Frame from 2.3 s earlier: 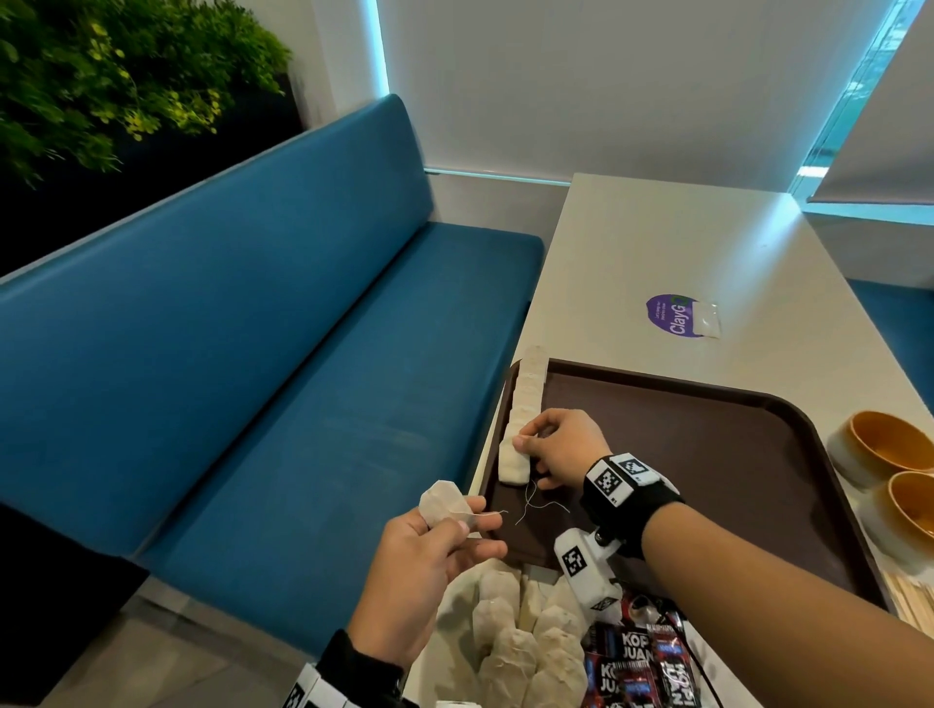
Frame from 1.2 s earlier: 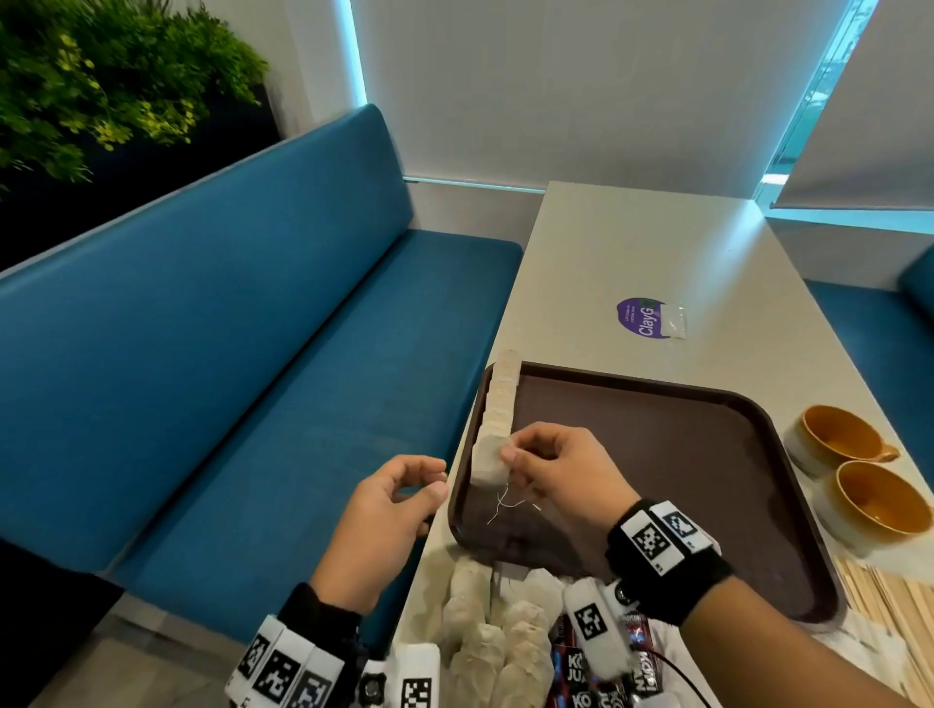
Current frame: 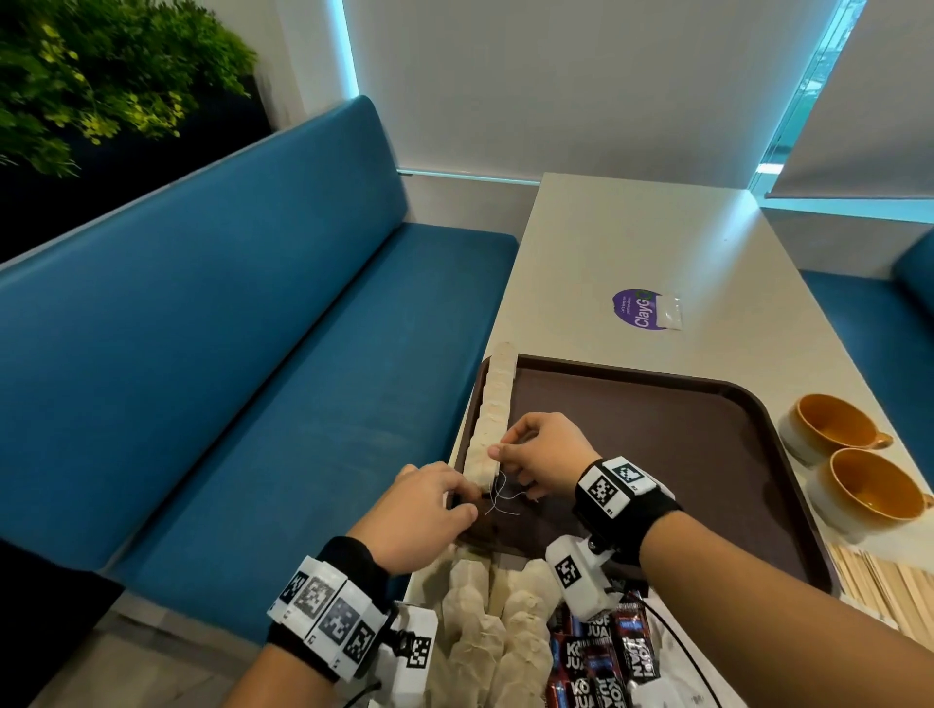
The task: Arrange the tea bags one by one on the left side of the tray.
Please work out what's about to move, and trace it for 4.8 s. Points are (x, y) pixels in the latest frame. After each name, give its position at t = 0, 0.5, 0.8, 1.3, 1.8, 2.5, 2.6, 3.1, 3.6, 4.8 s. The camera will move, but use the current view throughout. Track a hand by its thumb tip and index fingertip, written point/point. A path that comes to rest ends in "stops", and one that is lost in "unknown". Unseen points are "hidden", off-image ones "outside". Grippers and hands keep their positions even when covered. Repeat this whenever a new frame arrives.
bunch of tea bags: (470, 628) (470, 628) (474, 612) (475, 621) (525, 573) (546, 634) (539, 639) (501, 609) (520, 625) (521, 605)
left hand: (477, 499)/(486, 495) (463, 673)/(483, 618) (457, 682)/(481, 630) (459, 687)/(466, 661) (433, 616)/(443, 583) (476, 621)/(474, 573) (478, 627)/(459, 556) (503, 640)/(493, 648) (537, 680)/(532, 662) (559, 697)/(566, 629)
right hand: (488, 449)/(505, 448) (504, 627)/(509, 588) (481, 690)/(471, 610) (477, 690)/(470, 653) (547, 603)/(542, 610) (566, 669)/(564, 669) (561, 673)/(561, 669) (533, 676)/(528, 667) (553, 678)/(540, 667) (547, 652)/(536, 612)

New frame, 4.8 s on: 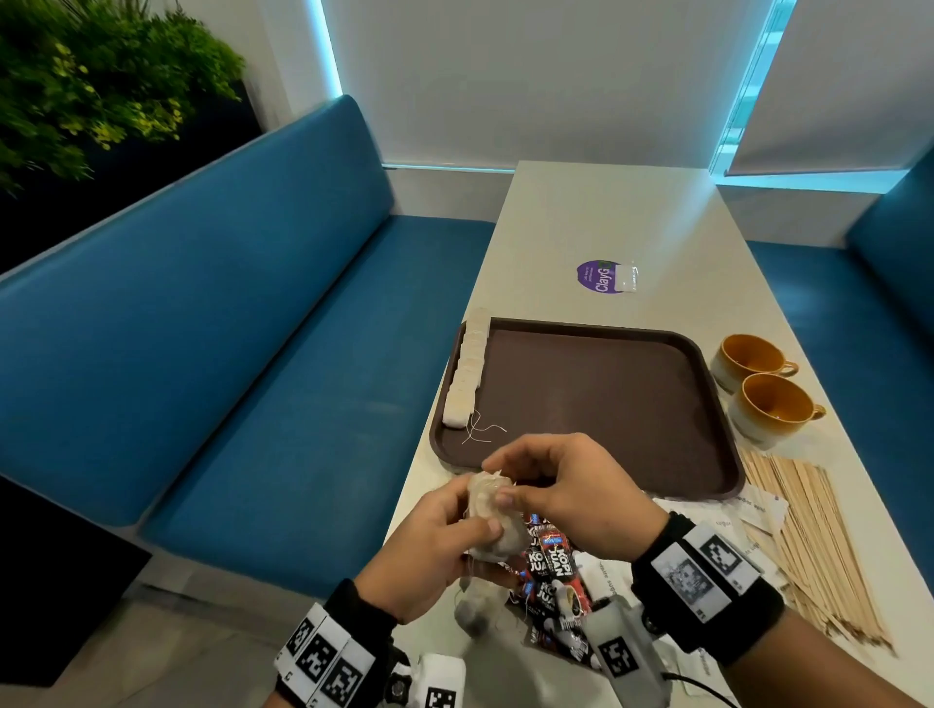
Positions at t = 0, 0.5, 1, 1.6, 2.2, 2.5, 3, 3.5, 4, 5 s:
bunch of tea bags: (495, 515) (455, 493) (406, 454) (439, 455) (410, 446) (420, 454) (422, 458) (433, 456) (445, 455) (441, 450)
white tea bag: hidden (495, 491) (472, 422) (454, 421) (445, 418) (445, 418) (445, 418) hidden hidden hidden
left hand: (504, 528)/(514, 494) (488, 501)/(484, 489) (434, 461)/(431, 469) (451, 460)/(459, 453) (441, 453)/(436, 460) (466, 489)/(466, 475) (462, 479)/(458, 474) (438, 466)/(452, 470) (445, 463)/(472, 454) (448, 484)/(474, 461)
right hand: (496, 502)/(488, 476) (494, 472)/(491, 464) (479, 406)/(481, 413) (461, 415)/(471, 413) (441, 402)/(450, 413) (431, 465)/(442, 455) (472, 412)/(471, 417) (460, 421)/(466, 429) (458, 425)/(476, 416) (461, 435)/(467, 423)

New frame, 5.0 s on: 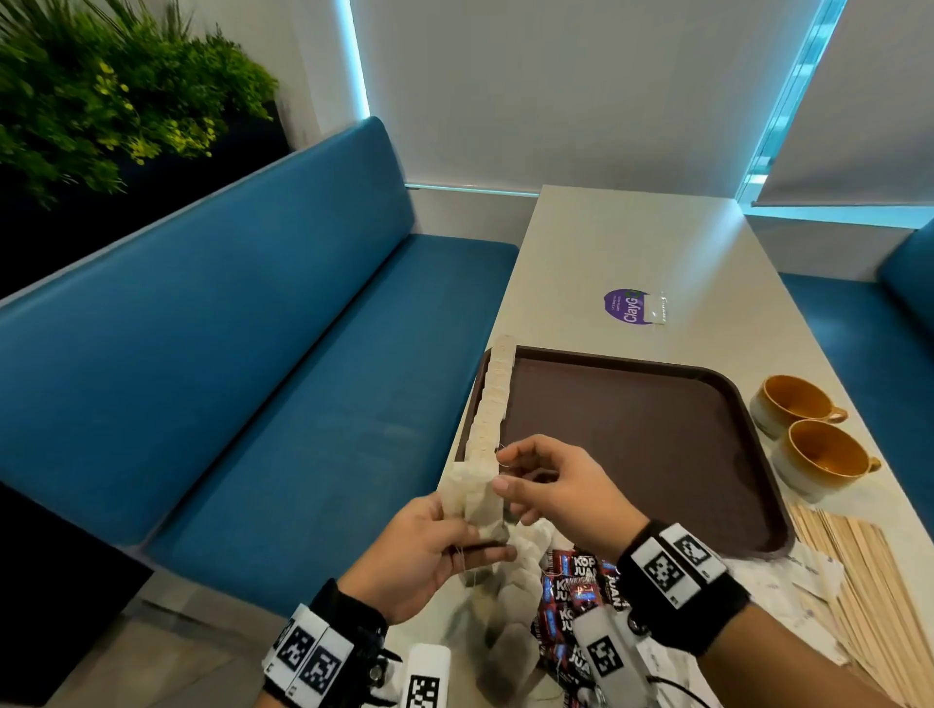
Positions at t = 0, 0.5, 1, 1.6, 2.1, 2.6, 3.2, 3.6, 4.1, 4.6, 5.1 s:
bunch of tea bags: (471, 493) (462, 502) (464, 484) (471, 488) (474, 495) (467, 488) (453, 477) (489, 491) (510, 491) (503, 462) (483, 448)
white tea bag: hidden (515, 493) (494, 483) (489, 479) (488, 474) (483, 471) hidden hidden hidden hidden hidden
white tea bag: hidden hidden hidden hidden hidden hidden hidden hidden hidden (547, 460) (537, 368)
left hand: (478, 532)/(505, 507) (492, 523)/(499, 509) (469, 496)/(485, 500) (477, 498)/(495, 501) (480, 505)/(498, 493) (470, 495)/(473, 510) (469, 490)/(478, 487) (536, 522)/(525, 502) (563, 519)/(548, 511) (515, 459)/(524, 462) (490, 452)/(502, 450)
right hand: (494, 479)/(499, 465) (523, 480)/(528, 489) (492, 464)/(500, 470) (502, 488)/(505, 479) (502, 484)/(503, 479) (492, 485)/(492, 480) (497, 466)/(497, 466) (502, 490)/(509, 473) (519, 485)/(520, 473) (553, 437)/(554, 434) (542, 364)/(542, 359)

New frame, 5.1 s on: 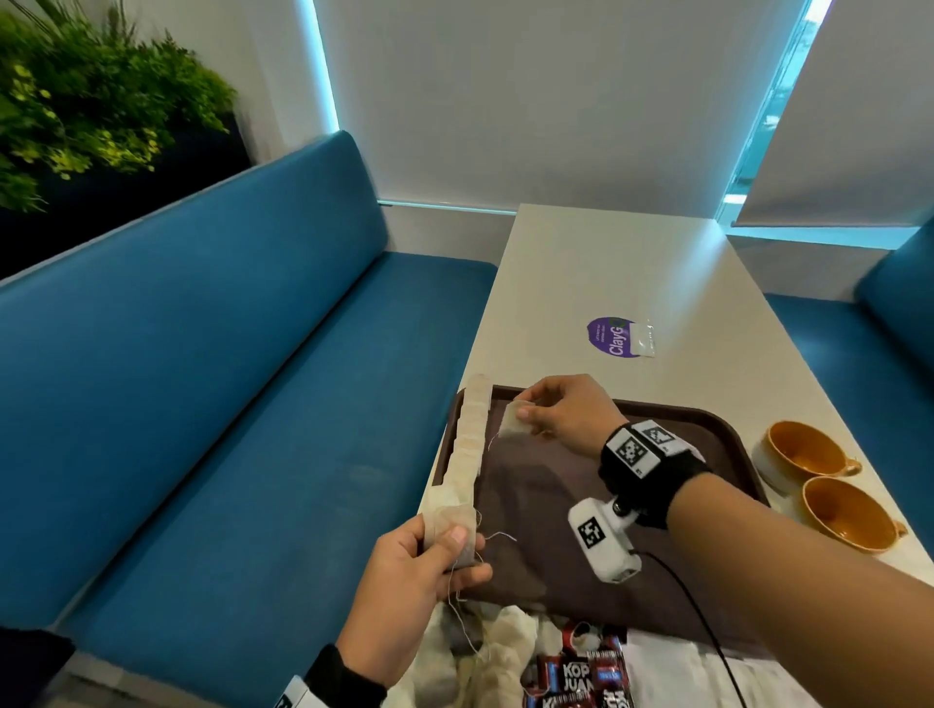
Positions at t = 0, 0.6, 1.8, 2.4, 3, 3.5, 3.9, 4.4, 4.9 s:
bunch of tea bags: (450, 526) (439, 517) (470, 551) (431, 523) (421, 512) (420, 516) (444, 516) (462, 566) hidden
white tea bag: (514, 419) (502, 399) stops
white tea bag: hidden hidden (507, 537) (523, 437) (502, 413) stops
white tea bag: hidden hidden hidden hidden hidden hidden hidden (501, 594) (561, 451)
left hand: (458, 531)/(472, 527) (456, 534)/(464, 520) (500, 578)/(508, 548) (439, 543)/(460, 536) (433, 530)/(443, 515) (434, 533)/(440, 513) (455, 534)/(473, 527) (478, 576)/(500, 586) (423, 559)/(433, 557)
right hand: (519, 414)/(519, 410) (501, 377)/(501, 381) (506, 534)/(507, 533) (535, 425)/(532, 433) (503, 396)/(508, 401) (507, 381)/(512, 386) (466, 492)/(465, 484) (515, 564)/(512, 574) (578, 438)/(576, 446)

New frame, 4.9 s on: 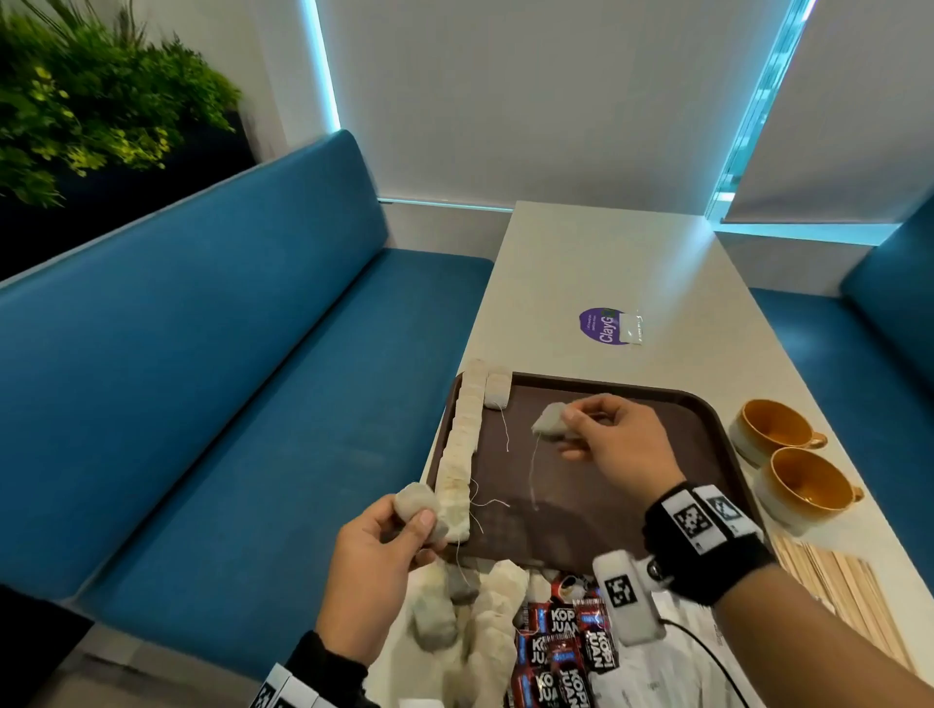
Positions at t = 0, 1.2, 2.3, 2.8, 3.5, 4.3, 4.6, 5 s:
white tea bag: (552, 423) (495, 405) stops
white tea bag: (419, 509) (421, 483) (521, 427) (496, 416) (492, 416) (496, 430) stops
left hand: (426, 516)/(436, 514) (432, 498)/(437, 485) (466, 474)/(465, 467) (491, 541)/(489, 509) (473, 543)/(467, 512) outside/(508, 578) outside/(501, 570) (483, 698)/(502, 604)
right hand: (567, 411)/(565, 418) (500, 377)/(507, 377) (528, 416)/(524, 426) (499, 404)/(501, 407) (507, 416)/(513, 414) (511, 692)/(508, 586) outside/(497, 595) (495, 695)/(492, 625)

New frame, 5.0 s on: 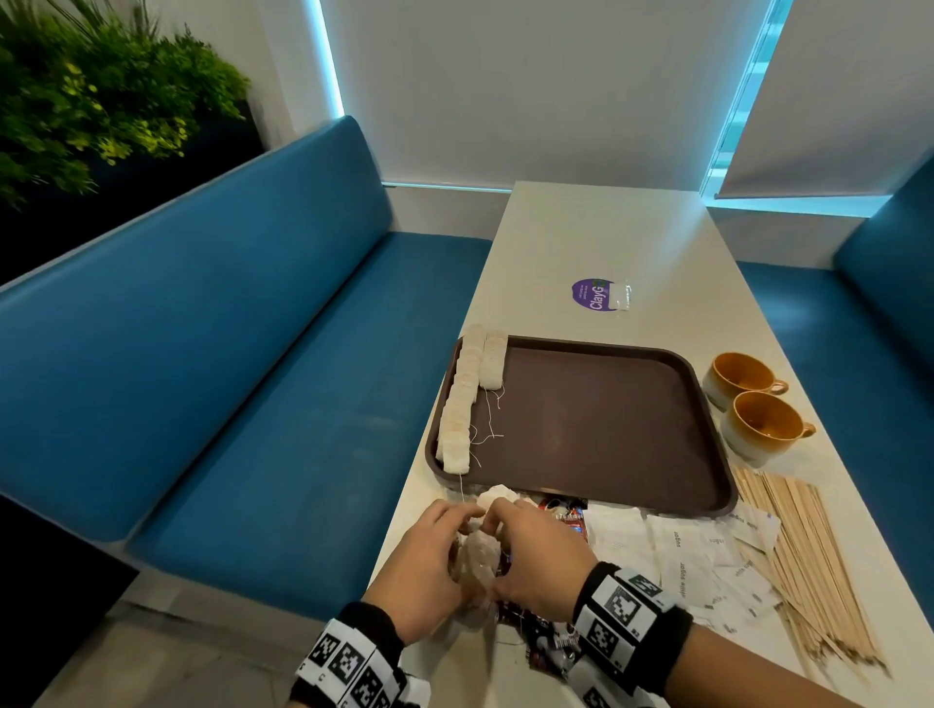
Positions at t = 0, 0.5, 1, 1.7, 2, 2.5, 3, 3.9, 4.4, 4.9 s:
bunch of tea bags: (477, 562) (466, 552) (475, 548) (471, 547) (439, 538) (429, 559) (422, 581) (392, 527) (384, 512) (351, 497)
small clump of tea bags: (498, 498) (498, 498) (498, 498) (498, 498) (498, 498) (485, 513) (488, 500) (384, 493) (375, 482) (335, 472)
left hand: (478, 584)/(493, 512) (478, 566)/(477, 540) (484, 563)/(479, 557) (485, 541)/(487, 533) (442, 525)/(449, 529) (438, 546)/(443, 540) (437, 567)/(434, 576) (397, 524)/(402, 515) (387, 511)/(391, 504) (350, 495)/(354, 494)
right hand: (488, 581)/(486, 530) (477, 542)/(482, 516) (482, 558)/(481, 533) (485, 535)/(480, 521) (522, 482)/(524, 488) (495, 500)/(516, 500) (493, 499)/(509, 504) (449, 602)/(444, 541) (381, 586)/(403, 541) (455, 536)/(466, 529)

